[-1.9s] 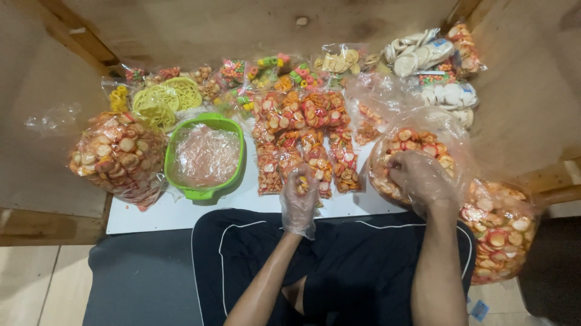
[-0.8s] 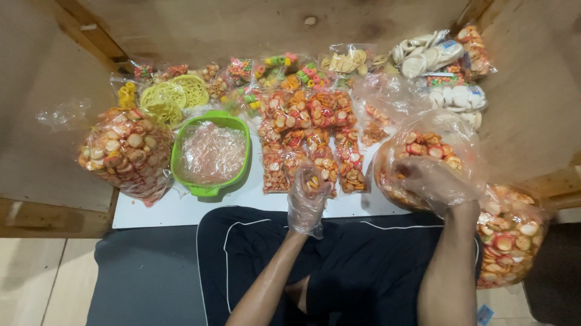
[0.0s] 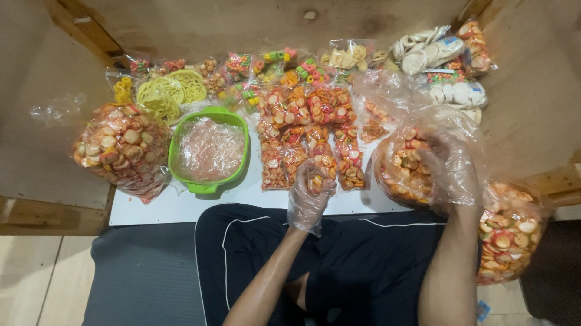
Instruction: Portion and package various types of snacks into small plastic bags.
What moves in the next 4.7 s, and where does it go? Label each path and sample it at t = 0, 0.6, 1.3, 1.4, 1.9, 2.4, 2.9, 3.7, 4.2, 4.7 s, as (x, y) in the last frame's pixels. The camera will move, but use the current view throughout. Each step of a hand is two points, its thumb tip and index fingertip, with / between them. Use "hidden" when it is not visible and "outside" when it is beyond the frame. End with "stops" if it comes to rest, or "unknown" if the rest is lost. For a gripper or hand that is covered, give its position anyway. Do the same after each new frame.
handful of red-orange crackers: hidden (351, 171) (326, 178) hidden hidden hidden hidden hidden hidden hidden
left hand: (333, 181)/(313, 161) (346, 186)/(323, 170) (334, 186)/(323, 166) (331, 187)/(323, 165) (328, 187)/(321, 169) (327, 176)/(317, 168) (332, 178)/(320, 170) (325, 182)/(320, 166) (339, 188)/(331, 164) (336, 183)/(316, 156)
right hand: (419, 149)/(421, 135) (357, 165)/(364, 147) (327, 174)/(324, 169) (327, 172)/(325, 168) (320, 191)/(318, 191) (416, 171)/(417, 165) (409, 168)/(406, 157) (318, 187)/(314, 178) (333, 191)/(326, 179) (326, 197)/(324, 179)

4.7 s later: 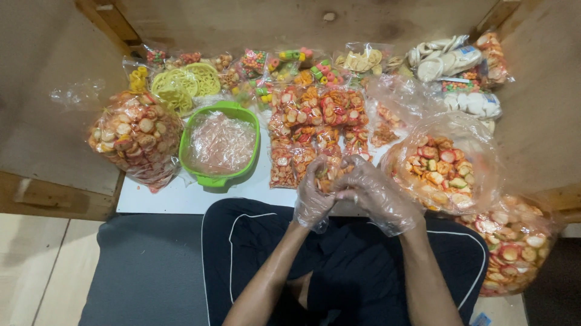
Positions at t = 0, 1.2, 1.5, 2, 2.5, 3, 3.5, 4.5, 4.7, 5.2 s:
left hand: (346, 185)/(328, 157) (341, 181)/(326, 158) (343, 185)/(327, 157) (336, 171)/(326, 161) (326, 175)/(326, 168) (340, 179)/(325, 163) (339, 177)/(328, 164) (340, 180)/(327, 171) (344, 184)/(327, 170) (347, 179)/(329, 171)
right hand: (337, 198)/(334, 180) (344, 181)/(335, 184) (341, 181)/(330, 183) (380, 157)/(374, 160) (477, 152)/(443, 167) (444, 152)/(445, 160) (329, 184)/(326, 180) (440, 152)/(437, 144) (417, 166)/(419, 159) (402, 166)/(409, 165)

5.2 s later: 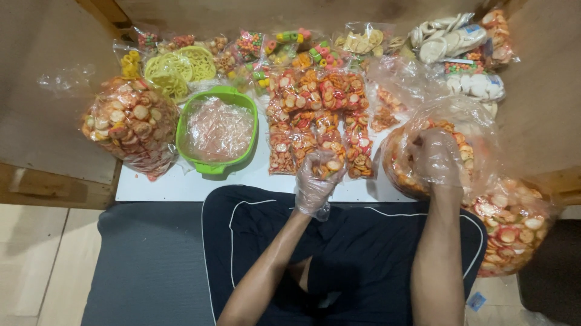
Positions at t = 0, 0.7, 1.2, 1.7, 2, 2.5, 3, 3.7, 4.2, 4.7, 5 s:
left hand: (347, 166)/(329, 158) (347, 172)/(334, 157) (347, 178)/(336, 154) (350, 174)/(330, 153) (352, 171)/(331, 155) (348, 167)/(325, 151) (339, 167)/(322, 150) (342, 167)/(316, 149) (353, 175)/(330, 155) (350, 173)/(329, 152) (353, 179)/(336, 156)
right hand: (403, 152)/(411, 150) (335, 170)/(330, 160) (342, 169)/(340, 169) (425, 142)/(427, 133) (413, 147)/(415, 145) (403, 135)/(417, 127) (330, 165)/(322, 162) (464, 132)/(473, 131) (410, 150)/(412, 147) (419, 132)/(434, 129) (342, 173)/(338, 161)

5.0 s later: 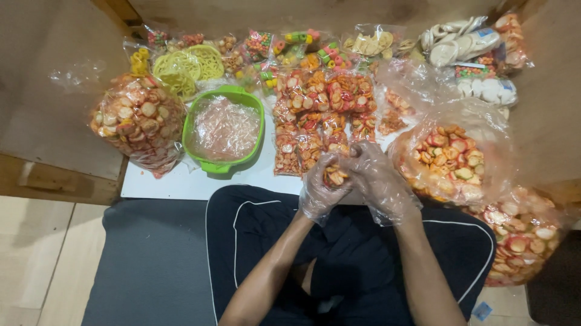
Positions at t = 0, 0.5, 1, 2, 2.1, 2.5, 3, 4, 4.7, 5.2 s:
small clear bag of red-orange crackers: (336, 174) (344, 170) (345, 157) (357, 161) (365, 166) (341, 170) (341, 169) (333, 165) (334, 169) (336, 164)
left hand: (358, 180)/(341, 156) (357, 180)/(348, 151) (355, 170)/(333, 139) (313, 149)/(314, 150) (319, 149)/(321, 144) (340, 163)/(341, 152) (326, 151)/(336, 150) (346, 166)/(337, 149) (354, 173)/(340, 155) (350, 167)/(333, 144)
right hand: (347, 173)/(344, 161) (353, 164)/(354, 166) (355, 175)/(352, 174) (374, 162)/(372, 159) (373, 161)/(369, 158) (351, 173)/(351, 168) (357, 170)/(360, 156) (432, 146)/(429, 141) (413, 160)/(415, 157) (422, 144)/(430, 138)

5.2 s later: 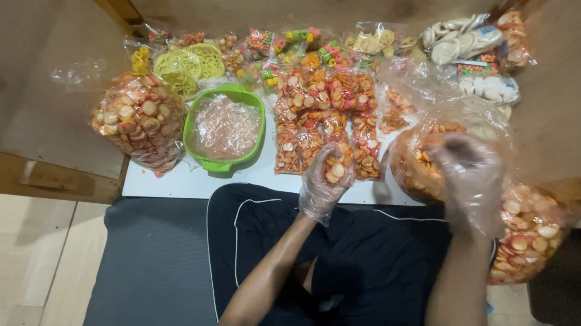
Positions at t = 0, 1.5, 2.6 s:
right hand: (423, 147)/(431, 142) (430, 153)/(436, 156) (349, 170)/(351, 161)

